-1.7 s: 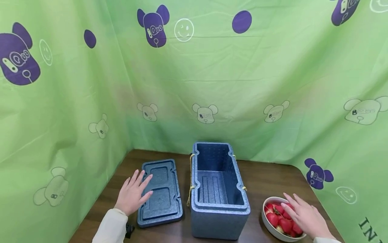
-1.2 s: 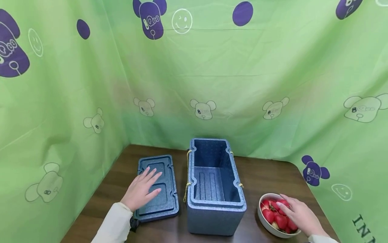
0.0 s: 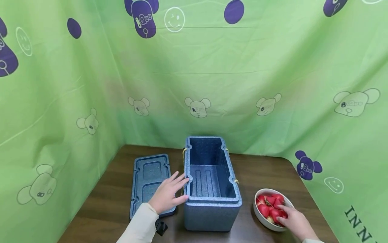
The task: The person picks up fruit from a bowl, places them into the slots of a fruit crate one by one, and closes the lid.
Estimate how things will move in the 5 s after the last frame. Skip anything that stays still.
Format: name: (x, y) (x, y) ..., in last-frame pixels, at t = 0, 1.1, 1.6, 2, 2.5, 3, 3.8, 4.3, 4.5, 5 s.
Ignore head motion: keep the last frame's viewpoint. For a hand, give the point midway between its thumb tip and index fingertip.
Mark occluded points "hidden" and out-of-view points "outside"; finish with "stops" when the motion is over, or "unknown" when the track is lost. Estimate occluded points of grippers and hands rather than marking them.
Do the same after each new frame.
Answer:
red strawberry: (275, 215) (275, 213) (277, 209) (274, 197) (268, 180) (259, 167) (239, 150) (224, 143) (218, 141) (205, 138)
right hand: (286, 212) (284, 213) (285, 209) (283, 197) (277, 180) (269, 168) (249, 149) (234, 144) (228, 141) (215, 140)

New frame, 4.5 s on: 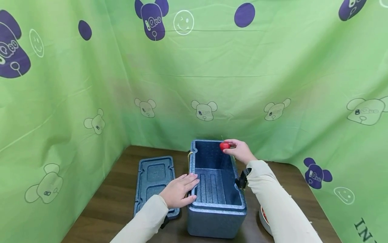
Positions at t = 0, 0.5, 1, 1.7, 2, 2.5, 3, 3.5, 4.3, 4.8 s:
red strawberry: (224, 146) (211, 142) (206, 144) (203, 153) (202, 158) (202, 158) (202, 156) (211, 195) stops
right hand: (234, 146) (221, 144) (215, 146) (213, 156) (212, 160) (212, 160) (214, 156) (220, 151) (277, 170) (289, 197)

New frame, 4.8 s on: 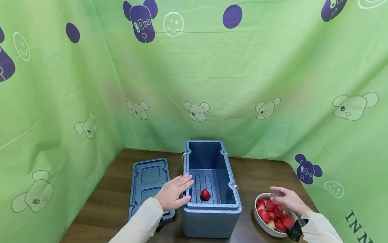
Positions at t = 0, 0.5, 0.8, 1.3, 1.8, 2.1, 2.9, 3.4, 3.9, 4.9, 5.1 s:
red strawberry: (264, 216) (264, 216) (264, 216) (264, 216) (264, 216) (264, 214) (266, 208) (267, 202) (264, 194) (253, 172) (250, 169)
right hand: (282, 193) (278, 205) (276, 208) (275, 213) (274, 214) (273, 214) (275, 208) (275, 202) (274, 194) (262, 172) (259, 168)

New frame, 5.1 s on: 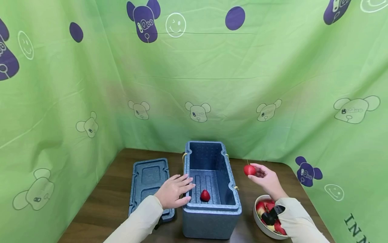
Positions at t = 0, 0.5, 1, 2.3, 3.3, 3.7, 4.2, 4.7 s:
red strawberry: (250, 170) (246, 163) (236, 155) (218, 146) (207, 144) (203, 143) (199, 144) (199, 146)
right hand: (260, 170) (256, 163) (245, 155) (228, 147) (217, 145) (212, 144) (209, 145) (209, 147)

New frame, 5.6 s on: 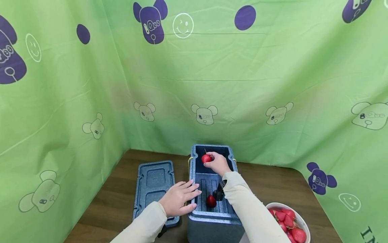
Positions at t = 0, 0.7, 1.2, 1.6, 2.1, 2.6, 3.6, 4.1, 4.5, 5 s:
red strawberry: (206, 159) (204, 163) (204, 163) (204, 162) (208, 182) stops
right hand: (216, 159) (214, 163) (213, 164) (213, 163) (218, 156) (239, 152) (287, 174) (284, 194) (284, 208) (280, 215)

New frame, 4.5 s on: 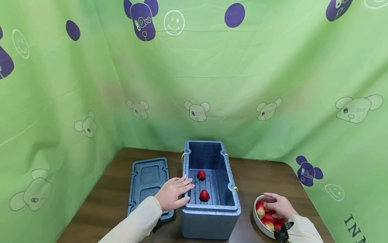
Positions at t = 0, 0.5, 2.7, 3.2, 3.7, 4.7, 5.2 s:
slender red strawberry: hidden hidden (275, 203) (273, 203) (272, 202) (257, 169) (244, 156)
right hand: (274, 201) (271, 207) (286, 202) (286, 201) (284, 201) (268, 169) (256, 157)

